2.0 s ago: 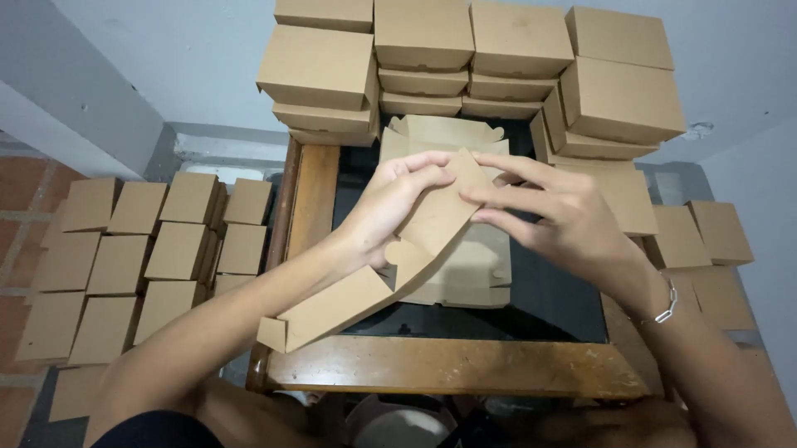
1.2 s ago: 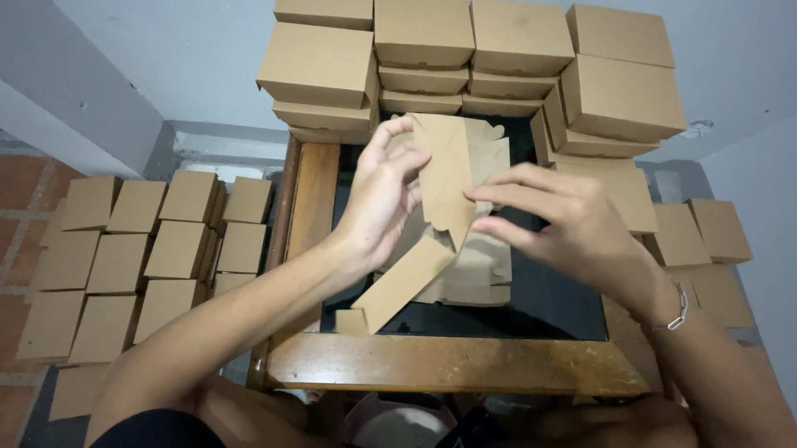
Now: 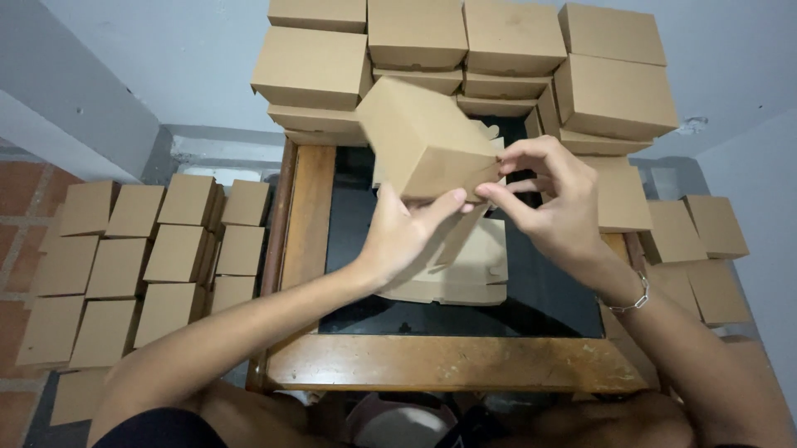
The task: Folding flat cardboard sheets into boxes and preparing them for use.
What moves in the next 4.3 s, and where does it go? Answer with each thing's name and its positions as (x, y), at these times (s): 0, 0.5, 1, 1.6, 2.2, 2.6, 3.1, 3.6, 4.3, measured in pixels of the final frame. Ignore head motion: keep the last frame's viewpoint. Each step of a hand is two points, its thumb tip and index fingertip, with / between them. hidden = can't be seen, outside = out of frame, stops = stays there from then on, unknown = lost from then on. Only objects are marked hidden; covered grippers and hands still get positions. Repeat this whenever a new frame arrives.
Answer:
partly folded brown cardboard box: (433, 156) (423, 153) (432, 163) (443, 182) (444, 186) stops
left hand: (477, 187)/(470, 167) (479, 192)/(466, 162) (477, 207)/(463, 179) (465, 221)/(466, 211) (469, 222)/(469, 205) (466, 225)/(465, 205) (469, 223)/(467, 200) (458, 213)/(453, 191) (472, 217)/(473, 208)
right hand: (482, 182)/(502, 152) (487, 183)/(491, 156) (488, 196)/(500, 185) (478, 218)/(497, 212) (485, 221)/(504, 219) (484, 219)/(501, 210) (491, 219)/(491, 208) (497, 207)/(498, 208) (478, 239)/(496, 241)

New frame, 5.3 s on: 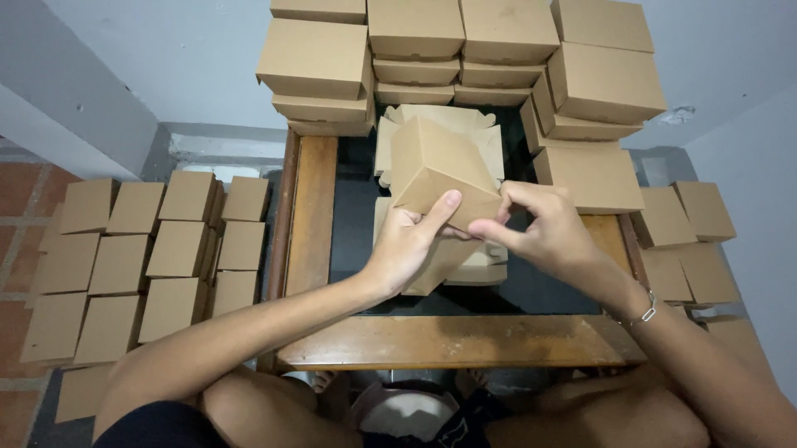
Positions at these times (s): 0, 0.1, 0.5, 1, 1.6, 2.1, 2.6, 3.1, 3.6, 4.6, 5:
partly folded brown cardboard box: (441, 184) (442, 187) (443, 189) (444, 199) (439, 192) (430, 182) (433, 196) (406, 187) (384, 179) (405, 181) (409, 177)
left hand: (460, 192)/(472, 187) (460, 195)/(474, 194) (458, 200)/(471, 198) (476, 210)/(479, 195) (435, 221)/(459, 207) (438, 194)/(464, 194) (461, 211)/(454, 189) (451, 195)/(442, 174) (443, 234)/(443, 199) (439, 210)/(432, 208) (449, 196)/(439, 203)
right hand: (467, 222)/(503, 223) (487, 200)/(507, 232) (480, 207)/(517, 228) (493, 195)/(509, 234) (512, 169)/(487, 149) (466, 227)/(467, 160) (459, 245)/(451, 175) (470, 220)/(467, 171) (476, 202)/(471, 203) (464, 196)/(473, 198) (462, 193)/(471, 193)

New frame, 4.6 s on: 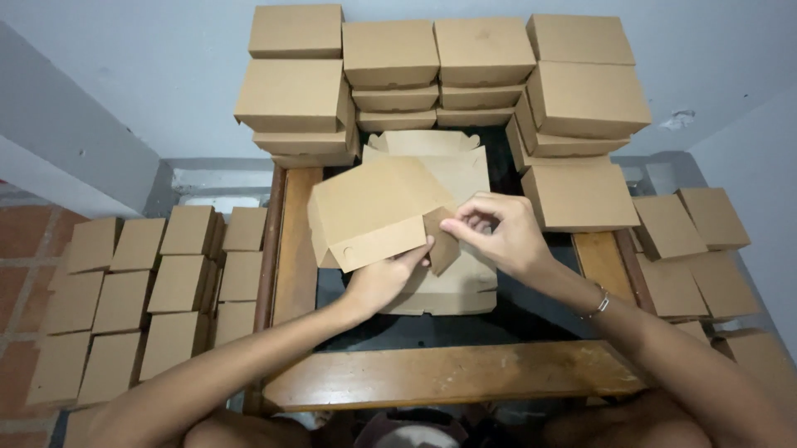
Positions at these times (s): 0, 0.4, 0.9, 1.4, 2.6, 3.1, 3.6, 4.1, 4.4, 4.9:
partly folded brown cardboard box: (386, 212) (389, 208) (389, 211) (387, 211) (407, 222) (406, 231) stops
left hand: (424, 238)/(419, 235) (430, 225)/(423, 231) (429, 226)/(423, 226) (427, 229)/(417, 223) (451, 240)/(439, 228) (449, 242)/(438, 231) (450, 243)/(431, 226) (452, 245)/(433, 228) (450, 244)/(437, 232) (440, 241)/(426, 225)
right hand: (444, 225)/(454, 226) (442, 222)/(452, 221) (440, 220)/(449, 220) (437, 222)/(447, 223) (454, 227)/(468, 227) (454, 233)/(465, 232) (459, 225)/(469, 227) (461, 226)/(472, 226) (462, 229)/(474, 183) (469, 222)/(461, 204)

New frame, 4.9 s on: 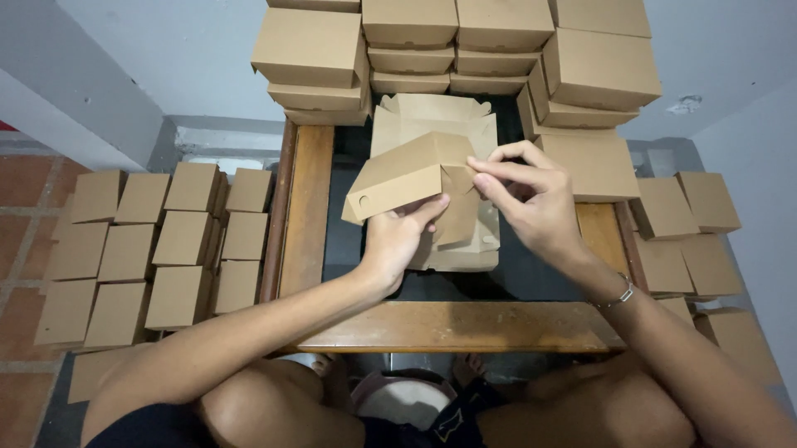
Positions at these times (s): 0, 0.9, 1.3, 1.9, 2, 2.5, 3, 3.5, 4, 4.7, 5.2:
partly folded brown cardboard box: (416, 182) (421, 199) (415, 200) (424, 179) (403, 180) (418, 184) (436, 184) (430, 176) (433, 170) (420, 155) (408, 171)
left hand: (449, 193)/(436, 180) (464, 219)/(459, 196) (449, 192)/(456, 183) (458, 211)/(464, 205) (462, 203)/(473, 183) (443, 240)/(437, 254) (418, 212)/(433, 213) (413, 218)/(419, 215) (462, 167)/(453, 161) (457, 153)/(451, 149) (448, 173)/(445, 166)
right hand: (478, 176)/(472, 158) (471, 192)/(480, 180) (425, 249)/(451, 162) (454, 209)/(465, 155) (455, 211)/(456, 172) (463, 201)/(466, 181) (501, 201)/(486, 140) (488, 181)/(487, 161) (489, 172)/(486, 163) (471, 151)/(466, 147) (475, 157)/(467, 158)

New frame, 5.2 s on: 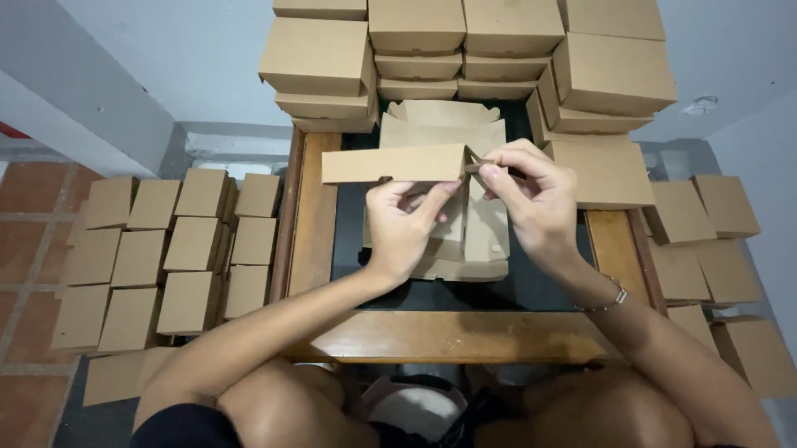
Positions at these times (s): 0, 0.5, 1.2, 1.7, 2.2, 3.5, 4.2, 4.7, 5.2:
partly folded brown cardboard box: (417, 180) (427, 185) (439, 196) (446, 188) (435, 178) (423, 161) (424, 163) stops
left hand: (458, 183)/(454, 175) (459, 191)/(456, 179) (505, 253)/(488, 179) (502, 247)/(488, 179) (484, 205)/(483, 199) (442, 220)/(455, 191) (449, 222)/(457, 194) (453, 223)/(456, 194) (455, 228)/(460, 195)
right hand: (485, 166)/(477, 168) (491, 182)/(488, 180) (505, 178)/(504, 168) (497, 191)/(497, 180) (466, 221)/(462, 215) (462, 202)/(466, 196) (464, 201)/(465, 190) stops

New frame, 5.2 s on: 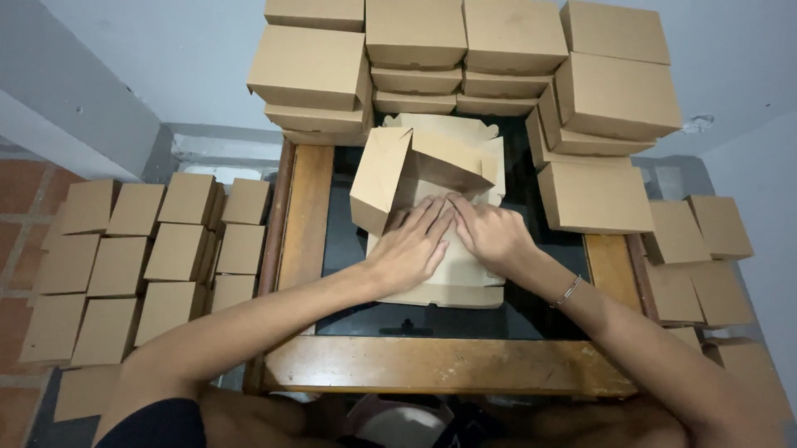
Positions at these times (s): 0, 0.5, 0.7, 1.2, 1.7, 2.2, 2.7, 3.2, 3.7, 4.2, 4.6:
partly folded brown cardboard box: (417, 182) (413, 181) (414, 180) (409, 190) (411, 191) (415, 182) (412, 167) (415, 163) (407, 170) (401, 169) (400, 167)
left hand: (446, 247)/(452, 212) (445, 247)/(448, 215) (445, 247)/(448, 215) (458, 242)/(462, 219) (453, 184)/(466, 194) (465, 165)/(475, 176) (474, 157)/(464, 137) (474, 172)/(470, 164) (455, 175)/(457, 166) (441, 179)/(451, 163) (442, 174)/(449, 160)
right hand: (456, 216)/(456, 203) (453, 219)/(448, 206) (451, 222)/(460, 226) (488, 193)/(480, 180) (483, 202)/(481, 190) (478, 176)/(477, 152) (474, 147)/(466, 145) (477, 148)/(469, 151) (468, 158)/(460, 159) (467, 165)/(460, 164) (463, 174)/(458, 165)

